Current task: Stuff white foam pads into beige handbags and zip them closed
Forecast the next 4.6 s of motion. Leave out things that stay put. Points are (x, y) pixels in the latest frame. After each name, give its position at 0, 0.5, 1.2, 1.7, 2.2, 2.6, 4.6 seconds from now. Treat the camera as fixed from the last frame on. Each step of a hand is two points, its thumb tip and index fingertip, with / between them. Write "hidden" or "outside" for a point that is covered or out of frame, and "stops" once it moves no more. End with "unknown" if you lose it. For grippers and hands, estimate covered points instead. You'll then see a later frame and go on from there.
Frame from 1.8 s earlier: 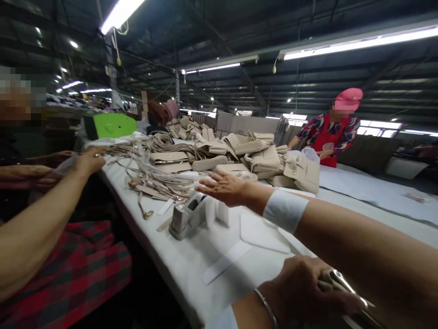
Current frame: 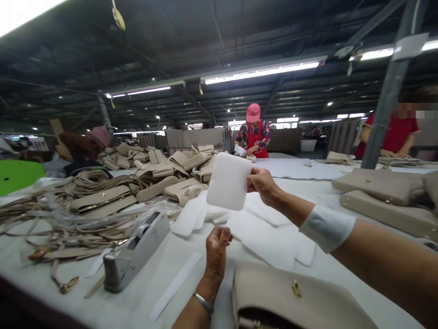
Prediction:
beige handbag with gold clasp: (294, 300) (294, 300) (294, 300) (294, 300) (294, 300) outside outside
white foam pad: (229, 181) (261, 226) outside hidden hidden hidden hidden
left hand: (228, 227)/(231, 235) (249, 233)/(247, 227) outside/(299, 313) unknown
right hand: (249, 183)/(242, 177) (283, 232)/(276, 221) outside/(326, 259) unknown

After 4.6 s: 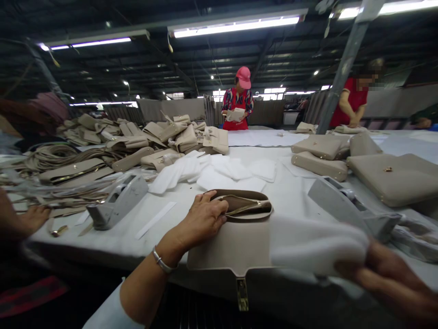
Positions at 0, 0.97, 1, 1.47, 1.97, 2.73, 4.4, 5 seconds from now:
beige handbag with gold clasp: (234, 233) (234, 245) (234, 244) (236, 235) (237, 238) (237, 230) (236, 233) (238, 233)
white foam pad: (318, 247) (239, 209) (237, 210) hidden hidden (232, 203) (228, 210) (223, 208)
left hand: (223, 217)/(222, 217) (221, 227)/(218, 222) (220, 226)/(218, 222) (221, 216)/(217, 213) (217, 215)/(218, 219) (218, 210)/(221, 214) (222, 213)/(220, 206) (223, 212)/(222, 204)
right hand: (330, 265)/(308, 237) (255, 212)/(248, 207) (252, 211)/(247, 204) (223, 212)/(226, 209) (232, 213)/(236, 213) (243, 205)/(246, 204) (241, 206)/(229, 205) (233, 207)/(231, 207)

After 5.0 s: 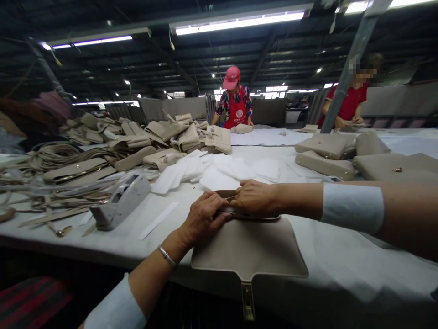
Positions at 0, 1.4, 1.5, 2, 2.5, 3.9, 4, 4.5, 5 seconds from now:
beige handbag with gold clasp: (246, 238) (251, 233) (253, 232) (248, 232) (249, 230) (252, 229) (261, 227) (257, 236) (250, 229)
white foam pad: (229, 210) (268, 202) (268, 200) hidden hidden (256, 204) (267, 201) (245, 203) (227, 211)
left hand: (229, 215)/(229, 206) (256, 200)/(257, 202) (260, 201)/(258, 206) (257, 204)/(254, 208) (262, 204)/(258, 209) (254, 210)/(255, 213) (260, 204)/(262, 202) (233, 197)/(227, 196) (215, 204)/(214, 204)
right hand: (239, 209)/(237, 209) (282, 201)/(275, 197) (280, 198)/(275, 199) (274, 202)/(272, 203) (275, 203)/(271, 203) (283, 204)/(280, 204) (287, 204)/(284, 202) (258, 201)/(249, 199) (240, 210)/(232, 214)

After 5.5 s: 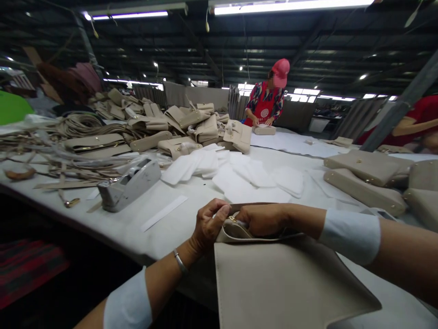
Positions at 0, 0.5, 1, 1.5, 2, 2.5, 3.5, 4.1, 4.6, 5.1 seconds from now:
beige handbag with gold clasp: (274, 263) (265, 259) (268, 258) (265, 254) (267, 258) (269, 270) (276, 279) (277, 270) (271, 268) (270, 267)
left hand: (225, 206)/(228, 211) (227, 210)/(229, 216) (227, 214)/(217, 224) (227, 212)/(230, 204) (229, 214)/(228, 208) (230, 223)/(224, 225) (230, 228)/(223, 234) (261, 227)/(253, 225) (264, 223)/(260, 221) (263, 222)/(260, 219)
right hand: (250, 237)/(244, 239) (241, 231)/(239, 232) (258, 220)/(256, 223) (228, 202)/(241, 208) (229, 209)/(230, 205) (232, 211)/(226, 208) (273, 228)/(268, 220) (291, 230)/(284, 217) (275, 221)/(275, 219) (281, 224)/(271, 220)

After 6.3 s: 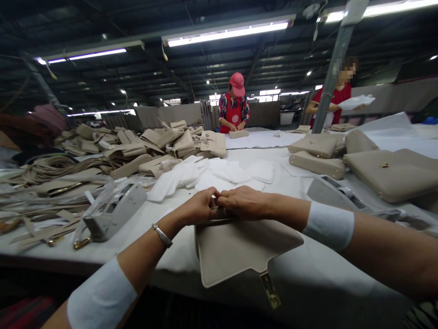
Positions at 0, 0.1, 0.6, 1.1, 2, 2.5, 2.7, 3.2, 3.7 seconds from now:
beige handbag with gold clasp: (241, 238) (240, 237) (241, 240) (241, 242) (246, 242) (243, 241) (245, 241) (244, 239) (242, 250)
left hand: (219, 216)/(220, 202) (218, 215)/(220, 202) (226, 214)/(218, 216) (225, 218)/(219, 221) (246, 209)/(239, 210) (249, 206)/(244, 209) (246, 207)/(244, 208) (243, 207)/(242, 206) (248, 209)/(240, 212)
right hand: (231, 210)/(219, 208) (227, 208)/(219, 207) (225, 202)/(227, 202) (251, 194)/(254, 197) (255, 201)/(251, 203) (252, 205)/(248, 198) (252, 206)/(247, 201) (247, 202)/(246, 200) (252, 201)/(255, 206)

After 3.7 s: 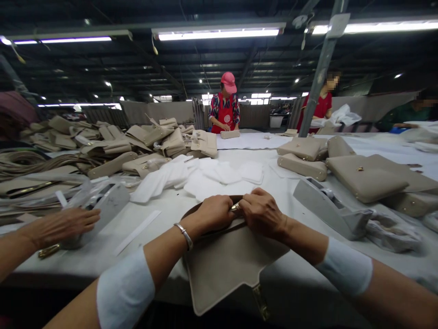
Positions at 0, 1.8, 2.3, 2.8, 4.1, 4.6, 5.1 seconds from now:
beige handbag with gold clasp: (229, 250) hidden hidden (237, 233) (257, 224) (272, 172) (281, 142)

